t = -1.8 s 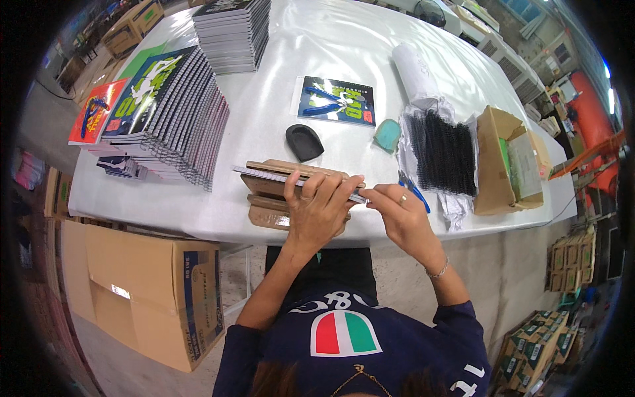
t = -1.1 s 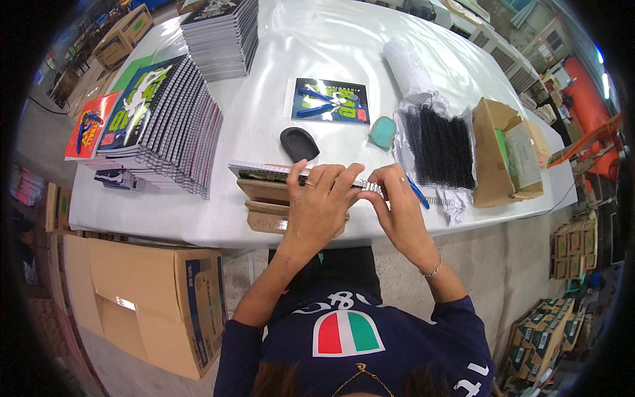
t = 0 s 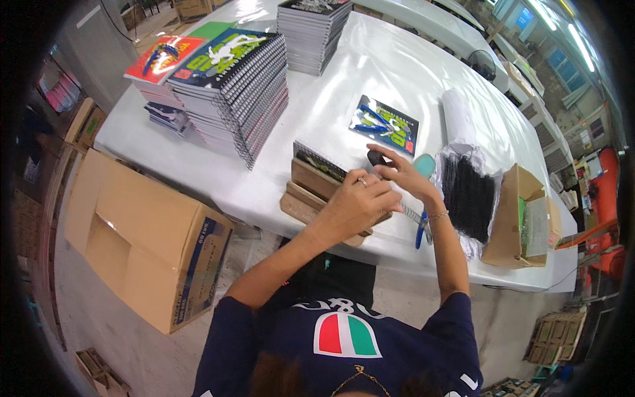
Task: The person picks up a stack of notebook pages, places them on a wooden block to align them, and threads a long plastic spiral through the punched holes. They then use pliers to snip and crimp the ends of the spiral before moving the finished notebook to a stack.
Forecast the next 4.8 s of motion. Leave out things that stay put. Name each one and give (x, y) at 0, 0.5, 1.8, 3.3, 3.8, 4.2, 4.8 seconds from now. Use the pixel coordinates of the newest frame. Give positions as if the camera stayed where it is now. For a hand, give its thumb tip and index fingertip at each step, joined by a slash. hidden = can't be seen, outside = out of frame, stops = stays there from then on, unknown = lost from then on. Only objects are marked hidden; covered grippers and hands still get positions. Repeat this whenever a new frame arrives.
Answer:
notebook with blue and green cover: (325, 166) (357, 184) (357, 178) (353, 170) (357, 173) (349, 169) (357, 176)
black plastic spiral coil: (409, 212) (415, 214) (406, 202) (391, 188) (387, 185) (377, 179) (380, 177)
black rubber pad: (376, 158) (422, 200) (402, 168) (370, 160) (386, 137) (372, 139) (385, 144)
left hand: (394, 213)/(395, 200) (383, 205)/(370, 182) (378, 196)/(369, 170) (352, 175)/(338, 144) (351, 171)/(336, 135) (334, 159)/(324, 128) (336, 161)/(327, 141)
right hand: (376, 173)/(369, 150) (456, 213)/(420, 187) (393, 174)/(390, 160) (360, 161)/(365, 157) (388, 129)/(371, 129) (389, 109)/(364, 133) (399, 123)/(370, 139)

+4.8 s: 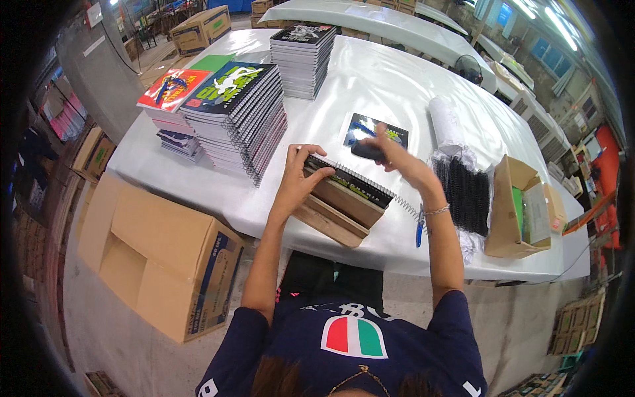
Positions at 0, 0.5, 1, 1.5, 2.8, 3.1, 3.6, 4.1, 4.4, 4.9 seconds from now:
notebook with blue and green cover: (348, 184) (346, 184) (343, 183) (341, 182) (333, 185) (332, 185) (330, 186) (338, 179) (357, 185) (360, 187)
black plastic spiral coil: (369, 182) (365, 183) (360, 184) (354, 180) (347, 188) (345, 185) (336, 184) (340, 171) (361, 180) (362, 181)
black rubber pad: (368, 151) (367, 152) (341, 165) (347, 157) (318, 156) (319, 153) (309, 159) (327, 170) stops
blue-handled pliers: (420, 228) (420, 228) (420, 228) (420, 228) (420, 228) (420, 228) (420, 228) (420, 228) (428, 213) (418, 206)
slotted wooden block: (338, 213) (338, 213) (338, 213) (338, 213) (338, 213) (338, 213) (338, 213) (338, 213) (355, 214) (349, 216)
left hand: (329, 172)/(319, 155) (326, 175)/(317, 159) (325, 175)/(315, 158) (318, 171)/(313, 158) (303, 166)/(298, 140) (302, 166)/(297, 141) (298, 168)/(286, 140) (306, 164)/(301, 148) (319, 182)/(311, 165) (314, 177)/(311, 178)
right hand: (377, 131)/(357, 151) (396, 126)/(354, 150) (345, 165)/(343, 170) (332, 160)/(337, 159) (312, 136)/(306, 149) (315, 131)/(300, 144) (297, 140)/(298, 156) (342, 143)/(338, 137) (411, 213)/(427, 203) (397, 223)/(422, 202)

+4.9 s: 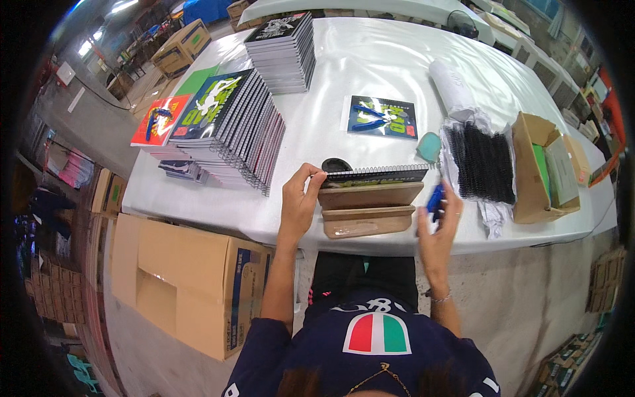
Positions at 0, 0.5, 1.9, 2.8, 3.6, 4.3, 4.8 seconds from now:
notebook with blue and green cover: (374, 178) (375, 178) (373, 180) (204, 105) (210, 103) stops
notebook with blue and green cover: (382, 117) (382, 117) (382, 117) (382, 117) (383, 119) (383, 120) (417, 87)
black plastic spiral coil: (376, 170) (373, 171) (368, 174) (181, 94) (185, 105) stops
black rubber pad: (336, 166) (336, 166) (336, 166) (336, 166) (336, 166) (336, 166) (346, 142)
blue-handled pliers: (437, 201) (338, 210) (387, 212) (438, 196) stops
left hand: (324, 175)/(321, 176) (324, 174)/(328, 174) (325, 184)/(326, 168) (163, 118)/(165, 121) (166, 131)/(159, 131) (322, 170)/(315, 157) (341, 146)/(339, 132)
right hand: (420, 209)/(444, 182) (338, 231)/(349, 192) (378, 221)/(392, 194) (436, 152)/(434, 140) (404, 121)/(404, 105) (406, 123)/(406, 103) (453, 111)/(457, 95)

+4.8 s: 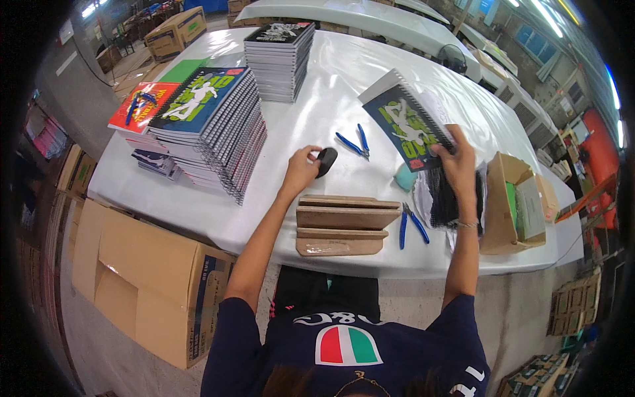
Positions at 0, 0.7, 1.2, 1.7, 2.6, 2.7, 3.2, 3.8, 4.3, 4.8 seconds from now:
notebook with blue and green cover: (407, 119) (411, 197) (347, 201) (332, 191) (334, 190) (334, 190) (334, 190) (334, 190) (327, 190) (323, 187)
black plastic spiral coil: hidden hidden hidden hidden (470, 211) (471, 212) (481, 212) (444, 214) (393, 202) (404, 209)
left hand: (319, 163)/(319, 150) (302, 168)/(303, 158) (328, 214)/(305, 182) (287, 175)/(289, 157) outside outside outside (369, 218)/(363, 188) (383, 208)/(368, 195) (384, 207)/(375, 196)
right hand: (436, 146)/(443, 131) (448, 204)/(454, 189) (406, 216)/(394, 195) (462, 220)/(470, 215) (465, 224)/(469, 222) (468, 223)/(471, 222) (488, 214)/(489, 209) (464, 195)/(459, 186) (398, 202)/(396, 196) (397, 209)/(393, 205)

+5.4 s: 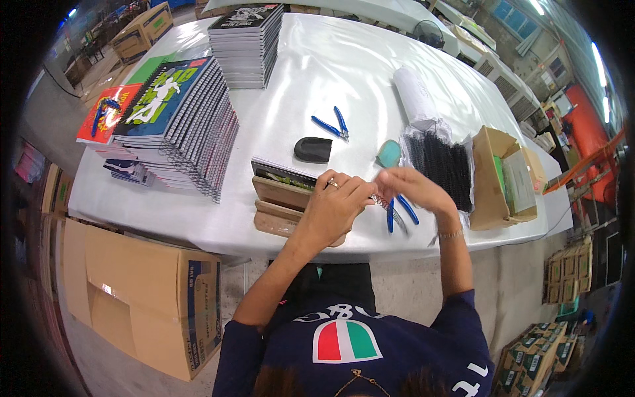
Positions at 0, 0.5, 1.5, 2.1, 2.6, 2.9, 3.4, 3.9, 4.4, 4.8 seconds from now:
notebook with blue and green cover: (298, 178) (296, 177) (300, 179) (317, 188) (314, 185) (315, 184) (316, 189) (316, 185) (320, 182) (315, 179)
black plastic spiral coil: (395, 214) (392, 208) (399, 206) (398, 215) (393, 213) (388, 207) (380, 205) (374, 193) (376, 189) (367, 183)
black rubber pad: (314, 150) (318, 150) (387, 178) (377, 184) (376, 180) (362, 177) (352, 180) (352, 167) (343, 165) (332, 163)
left hand: (365, 203)/(369, 193) (368, 201)/(368, 191) (368, 201)/(351, 177) (351, 200)/(330, 184) (353, 198)/(332, 184) (346, 199)/(332, 180) (343, 200)/(329, 169) (342, 194)/(328, 163) (323, 188)/(303, 164) (316, 182)/(293, 160)
right hand: (380, 175)/(375, 192) (321, 168)/(309, 138) (422, 168)/(375, 162) (375, 195)/(362, 180) (374, 196)/(364, 185) (369, 192)/(356, 180) (363, 197)/(352, 183) (349, 181)/(348, 167) (349, 153)/(353, 162) (327, 172)/(350, 166)

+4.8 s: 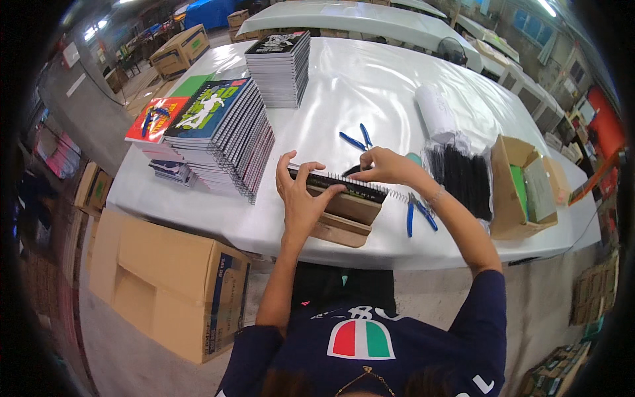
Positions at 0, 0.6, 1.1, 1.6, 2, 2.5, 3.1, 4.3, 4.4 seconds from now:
black plastic spiral coil: (387, 192) (383, 194) (371, 191) (363, 184) (356, 188) (352, 182) (345, 178) (350, 180) (350, 182)
black rubber pad: (354, 173) (340, 174) (333, 169) (333, 169) (322, 167) (319, 162) (323, 144) (397, 149) (397, 149)
left hand: (340, 189)/(320, 169) (329, 186)/(307, 161) (324, 185)/(310, 165) (318, 185)/(303, 163) (315, 183)/(292, 156) (312, 180)/(291, 155) (311, 178)/(294, 152) (313, 194)/(309, 187) (313, 195)/(309, 189)
right hand: (350, 180)/(372, 177) (343, 179)/(361, 184) (339, 173)/(340, 174) (319, 169)/(343, 176) (319, 177)/(333, 174) (327, 149)/(325, 162) (333, 131)/(325, 161) (410, 229)/(429, 209) (419, 226)/(439, 209)

